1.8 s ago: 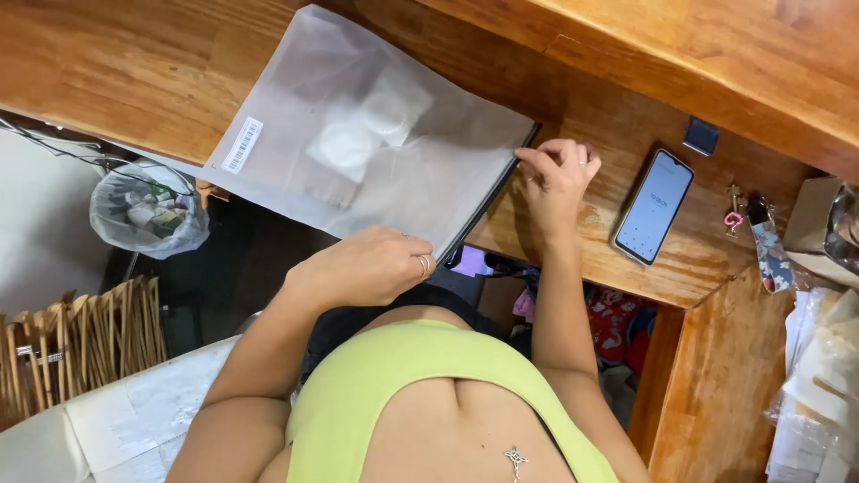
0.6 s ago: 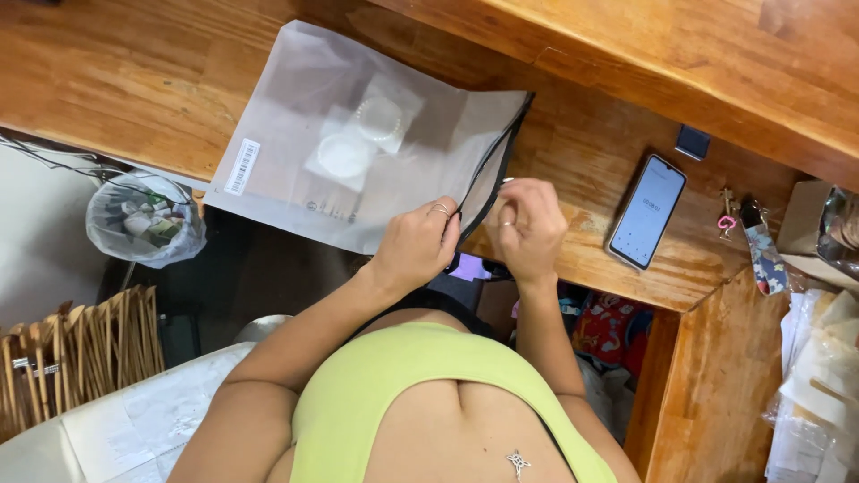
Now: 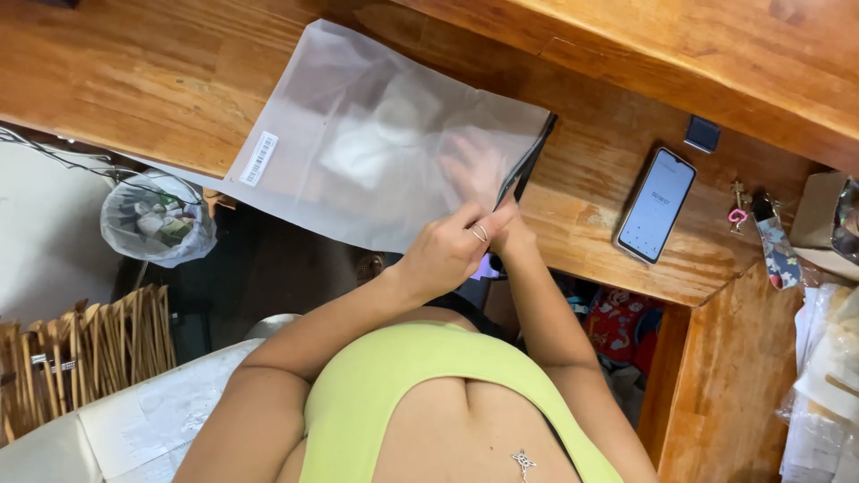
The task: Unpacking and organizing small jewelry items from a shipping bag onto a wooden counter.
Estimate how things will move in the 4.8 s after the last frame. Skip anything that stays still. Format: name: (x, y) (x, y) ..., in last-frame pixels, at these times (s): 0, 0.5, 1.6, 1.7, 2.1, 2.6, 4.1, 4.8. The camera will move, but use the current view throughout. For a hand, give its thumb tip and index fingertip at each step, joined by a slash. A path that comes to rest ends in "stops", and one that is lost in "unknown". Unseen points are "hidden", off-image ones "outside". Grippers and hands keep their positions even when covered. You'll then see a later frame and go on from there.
frosted plastic zipper bag: (387, 145) (381, 140) (378, 135) (377, 136) (377, 137) (370, 136) (367, 140) (374, 137)
beaded bracelet in clear packet: (408, 107) (403, 108) (582, 147) (584, 139) (576, 133) stops
beaded bracelet in clear packet: (360, 153) (360, 153) (360, 153) (360, 153) (360, 153) (360, 153) (537, 197) (567, 191)
left hand: (482, 227)/(510, 208) (485, 234)/(497, 224) (450, 210)/(475, 169) (450, 211)/(474, 167) (456, 213)/(481, 171) (477, 215)/(504, 203) (436, 197)/(458, 170) (443, 200)/(466, 174)
right hand: (447, 163)/(450, 148) (405, 167)/(400, 123) (587, 177)/(586, 155) (581, 167)/(580, 145) (575, 168)/(589, 132) (456, 208)/(459, 183) (551, 217)/(535, 205) (585, 218)/(580, 191)

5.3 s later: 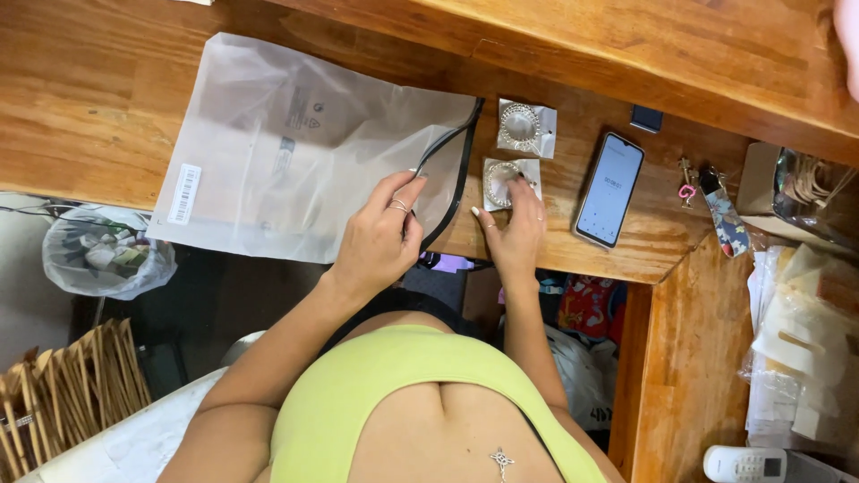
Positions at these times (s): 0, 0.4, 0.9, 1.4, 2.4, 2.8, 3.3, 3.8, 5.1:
frosted plastic zipper bag: (314, 153) (309, 154) (298, 162) (312, 157) (315, 154) (319, 156) (315, 156) (312, 152) (316, 158)
beaded bracelet in clear packet: (526, 127) (526, 127) (526, 127) (526, 127) (522, 125) (517, 141) (490, 202) (416, 148) (335, 139)
beaded bracelet in clear packet: (510, 184) (521, 178) (440, 186) (352, 175) (272, 182) stops
left hand: (406, 213)/(424, 180) (400, 217)/(420, 173) (406, 224)/(425, 177) (430, 241)/(456, 203) (410, 229)/(432, 209) (406, 228)/(427, 201) (409, 230)/(433, 201) (410, 233)/(434, 202) (428, 160)/(430, 137)
right hand: (474, 209)/(508, 182) (520, 201)/(524, 188) (473, 174)/(465, 171) (433, 174)/(432, 162) (483, 165)/(519, 116) (517, 159)/(529, 159) (512, 205)/(519, 173) (458, 154)/(471, 129) (463, 117)/(471, 107)

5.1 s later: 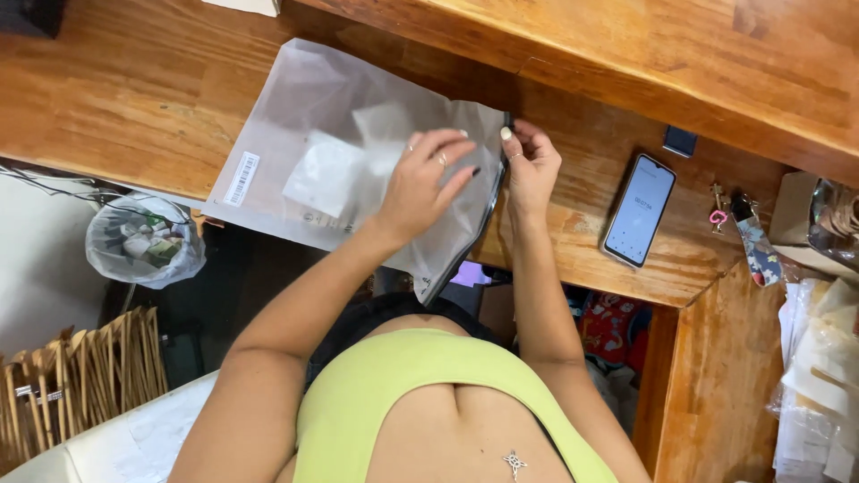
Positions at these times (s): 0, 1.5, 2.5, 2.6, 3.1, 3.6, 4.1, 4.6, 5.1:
left hand: (471, 168)/(474, 146) (504, 154)/(504, 110) (434, 290)/(428, 296) (433, 297)/(420, 304) (419, 302)/(386, 310) (433, 270)/(408, 282) (455, 254)/(443, 224) (437, 232)/(455, 221) (448, 242)/(475, 227)
right hand: (503, 131)/(511, 122) (467, 274)/(474, 276) (463, 258)/(459, 259) (477, 235)/(472, 237) (511, 161)/(510, 160) (504, 197)/(496, 194) (455, 230)/(453, 232) (487, 215)/(486, 239) (382, 176)/(375, 137)

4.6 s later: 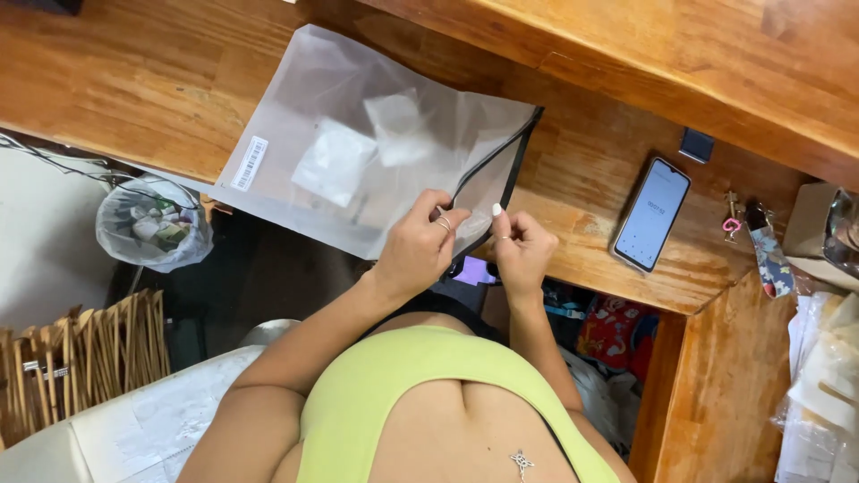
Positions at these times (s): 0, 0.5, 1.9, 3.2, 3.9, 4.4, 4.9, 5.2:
frosted plastic zipper bag: (376, 148) (366, 143) (371, 142) (367, 150) (367, 150) (370, 135) (360, 135) (370, 134)
beaded bracelet in clear packet: (399, 129) (394, 125) (561, 142) stops
beaded bracelet in clear packet: (333, 162) (333, 162) (333, 162) (331, 175) (348, 179) (426, 186) (565, 194) (547, 208)
left hand: (448, 222)/(466, 213) (458, 234)/(486, 219) (431, 219)/(453, 182) (459, 223)/(482, 185) (457, 231)/(485, 197) (446, 220)/(470, 186) (436, 220)/(448, 180) (440, 224)/(469, 187)
right hand: (498, 209)/(496, 233) (393, 165)/(388, 126) (594, 143)/(608, 134) (366, 187)/(360, 147) (372, 182)/(354, 157) (438, 196)/(425, 181) (567, 211)/(591, 191) (559, 207)/(569, 195)

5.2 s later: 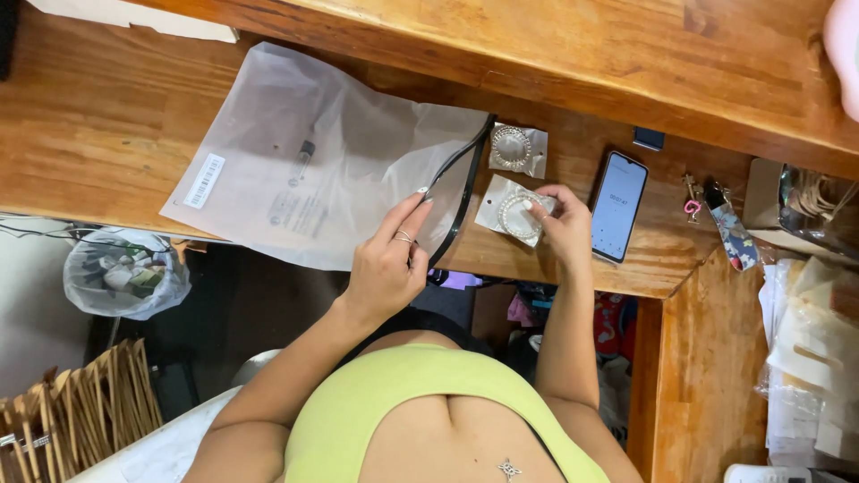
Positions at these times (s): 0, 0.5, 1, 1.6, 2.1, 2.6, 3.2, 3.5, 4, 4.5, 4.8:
beaded bracelet in clear packet: (517, 150) (517, 150) (517, 150) (517, 150) (517, 150) (517, 150) (517, 150) (516, 145) (511, 158) (532, 202) (481, 236)
beaded bracelet in clear packet: (515, 211) (508, 201) (509, 200) (521, 209) (454, 208) (310, 190) (304, 220) stops
left hand: (409, 243)/(432, 203) (408, 242)/(427, 204) (409, 238)/(432, 211) (407, 243)/(425, 198) (423, 255)/(447, 206) (428, 256)/(457, 217) (418, 250)/(439, 227) (420, 239)/(439, 223) (419, 237)/(437, 217) (424, 244)/(437, 203) (424, 253)/(444, 207)
right hand: (528, 207)/(536, 194) (570, 194)/(575, 189) (520, 211)/(561, 186) (512, 221)/(551, 193) (460, 216)/(463, 187) (369, 216)/(358, 180) (530, 179)/(527, 168) (520, 157)/(544, 116) (507, 175)/(524, 130) (545, 191)/(556, 187) (497, 227)/(505, 205)

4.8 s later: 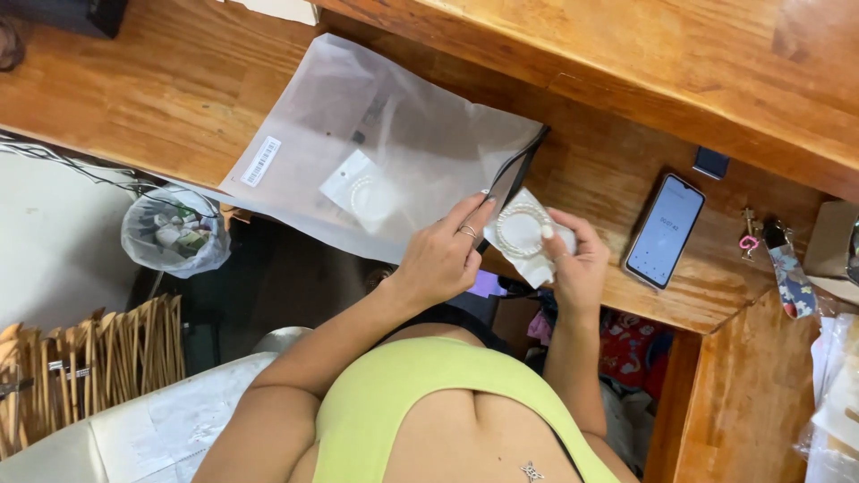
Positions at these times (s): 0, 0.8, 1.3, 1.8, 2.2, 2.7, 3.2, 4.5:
frosted plastic zipper bag: (378, 153) (381, 159) (382, 156) (376, 162) (376, 164) (373, 170) (386, 165) (389, 170)
beaded bracelet in clear packet: (526, 235) (403, 162) stops
left hand: (464, 246)/(491, 203) (462, 248)/(491, 211) (488, 251)/(500, 233) (516, 122)/(526, 121) (503, 103)/(506, 97) (497, 91)/(504, 85) (495, 251)/(473, 247) (451, 292)/(423, 299)
right hand: (539, 232)/(550, 210) (474, 187)/(472, 164) (536, 156)/(544, 151) (526, 139)/(523, 139) (506, 163)/(506, 179) (469, 281)/(479, 296) (476, 282)/(485, 281) (497, 232)/(489, 231)

